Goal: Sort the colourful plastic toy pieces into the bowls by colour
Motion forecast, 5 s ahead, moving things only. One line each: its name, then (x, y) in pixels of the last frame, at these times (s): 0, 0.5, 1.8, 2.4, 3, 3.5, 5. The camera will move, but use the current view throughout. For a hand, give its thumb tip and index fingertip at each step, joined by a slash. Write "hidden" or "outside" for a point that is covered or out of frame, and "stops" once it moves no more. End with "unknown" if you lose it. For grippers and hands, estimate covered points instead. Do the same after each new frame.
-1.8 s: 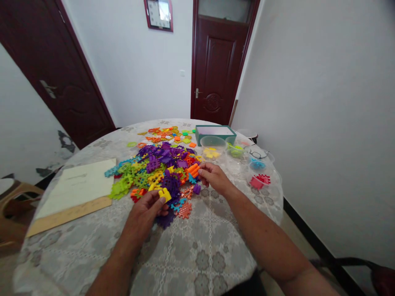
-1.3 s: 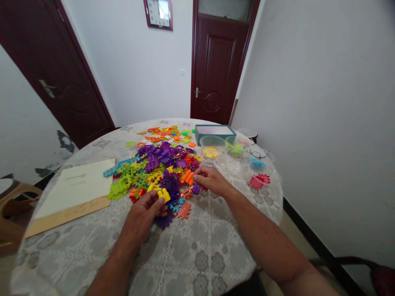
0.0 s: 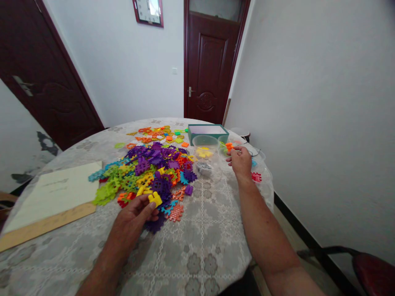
orange waffle block: (230, 146) (225, 168) stops
yellow waffle block: (155, 198) (155, 198) (174, 191) (205, 152) hidden hidden hidden
large bunch of purple toy pieces: (162, 187) (162, 187) (162, 187) (162, 187) (162, 187) (162, 187) (156, 202)
left hand: (158, 202)/(155, 198) (158, 202)/(155, 199) (159, 204)/(157, 207) (143, 205)/(144, 204) (141, 246)/(144, 214) (153, 226)/(152, 211) (154, 214)/(152, 216)
right hand: (232, 151)/(233, 149) (228, 152)/(228, 148) (176, 191)/(177, 189) (213, 147)/(213, 142) (181, 203)/(175, 202) (173, 215)/(172, 206) (161, 208)/(163, 210)

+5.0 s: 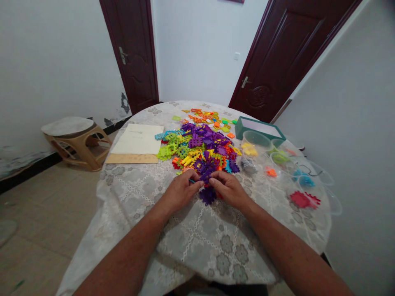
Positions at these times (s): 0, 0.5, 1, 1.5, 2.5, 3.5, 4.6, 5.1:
large bunch of purple toy pieces: (206, 173) (206, 173) (209, 174) (200, 174) (204, 175) (195, 168) (199, 173) (194, 170)
left hand: (203, 182)/(200, 183) (196, 176)/(196, 172) (200, 178)/(201, 175) (198, 173)/(198, 168) (203, 180)/(203, 170) (195, 169)/(190, 160) (204, 179)/(201, 169) (198, 173)/(194, 163)
right hand: (210, 180)/(209, 183) (212, 181)/(212, 181) (224, 166)/(222, 174) (213, 200)/(206, 187) (216, 176)/(218, 184) (216, 177)/(213, 170) (211, 176)/(212, 180) (230, 171)/(221, 164)

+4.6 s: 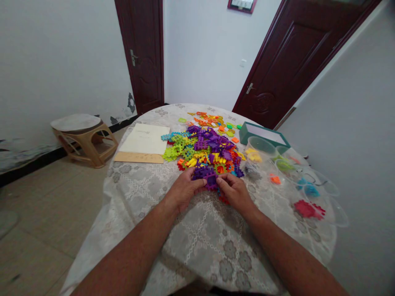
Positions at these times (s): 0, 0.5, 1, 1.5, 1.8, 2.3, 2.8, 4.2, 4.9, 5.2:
large bunch of purple toy pieces: (206, 176) (200, 173) (201, 173) (202, 172) (203, 172) (203, 172) (206, 169) (213, 177) (219, 174) (214, 178)
lime green lattice piece: (221, 168) (221, 168) (224, 170) (246, 165) (265, 158) (279, 157) (297, 158) hidden hidden hidden
left hand: (210, 182)/(207, 172) (205, 175)/(201, 166) (206, 176)/(202, 168) (206, 175)/(202, 165) (207, 177)/(203, 166) (207, 177)/(203, 167) (209, 174)/(204, 163) (219, 180)/(215, 174) (218, 179)/(215, 175) (210, 183)/(208, 176)
right hand: (217, 179)/(217, 183) (235, 176)/(226, 168) (229, 176)/(225, 175) (237, 169)/(232, 169) (249, 161)/(244, 162) (262, 158)/(261, 157) (266, 159)/(262, 162) (217, 180)/(214, 177) (221, 176)/(221, 174) (218, 183)/(217, 180)

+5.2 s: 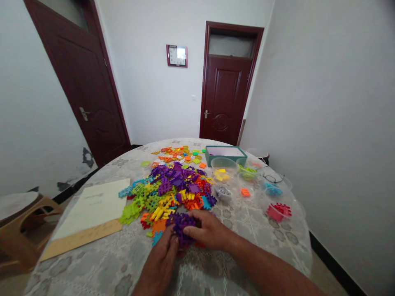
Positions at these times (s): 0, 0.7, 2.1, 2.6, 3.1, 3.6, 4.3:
large bunch of purple toy pieces: (182, 226) (218, 151) hidden hidden hidden hidden hidden
bunch of orange toy pieces: hidden hidden hidden (171, 236) (164, 232) (169, 230) (158, 235)
left hand: (178, 236)/(178, 225) (178, 236)/(181, 233) (164, 230)/(165, 226) (172, 230)/(174, 229) (168, 226)/(166, 225) (171, 231)/(170, 222) (169, 233)/(166, 227)
right hand: (185, 232)/(185, 228) (216, 150)/(219, 150) (202, 210)/(199, 205) (181, 228)/(180, 227) (191, 215)/(192, 211) (184, 223)/(183, 221) (206, 220)/(201, 215)

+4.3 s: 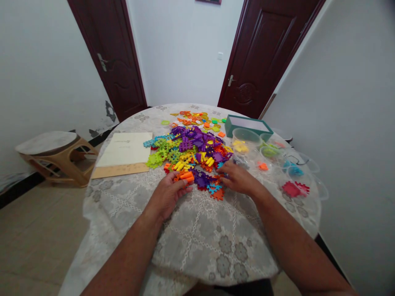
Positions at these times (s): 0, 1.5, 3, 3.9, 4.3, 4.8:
bunch of orange toy pieces: (185, 177) (191, 181) hidden (266, 166) stops
small bunch of purple toy pieces: hidden hidden (203, 179) (199, 178) (189, 178) (185, 176)
left hand: (190, 180)/(186, 175) (193, 179)/(194, 176) (185, 174)/(183, 171) (197, 181)/(198, 173) (187, 177)/(186, 177) (188, 178)/(187, 173)
right hand: (221, 179)/(216, 174) (199, 183)/(196, 169) (258, 158)/(251, 152) (198, 185)/(194, 176) (198, 189)/(201, 173) (212, 172)/(214, 175)

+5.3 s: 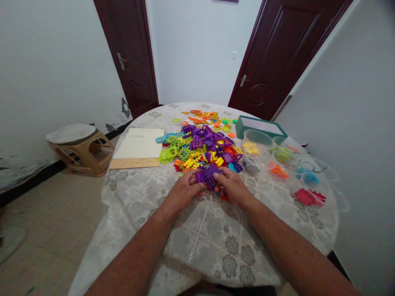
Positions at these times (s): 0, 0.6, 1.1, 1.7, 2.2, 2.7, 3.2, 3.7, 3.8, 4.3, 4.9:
small bunch of purple toy pieces: (208, 175) (206, 178) (235, 160) (256, 119) hidden hidden hidden hidden hidden hidden hidden
purple toothed toy pieces: hidden hidden (202, 171) (202, 171) (202, 171) (206, 171) (240, 152) (228, 160) (227, 159) (221, 163) (212, 170)
blue square toothed tile: hidden hidden hidden hidden (193, 184) (193, 184) (193, 185) (203, 189) (204, 191) stops
left hand: (207, 186)/(205, 172) (210, 189)/(206, 168) (208, 181)/(205, 174) (201, 177)/(200, 178) (194, 174)/(194, 173) (184, 172)/(186, 167) (192, 181)/(194, 173) (201, 188)/(207, 178) (202, 190)/(209, 181) (202, 186)/(207, 180) (201, 182)/(203, 176)
right hand: (213, 174)/(213, 174) (205, 184)/(207, 177) (230, 167)/(230, 161) (255, 119)/(260, 115) (238, 136)/(236, 132) (204, 177)/(202, 171) (238, 153)/(236, 151) (228, 161)/(227, 161) (228, 161)/(227, 161) (220, 168)/(222, 166) (213, 176)/(216, 174)

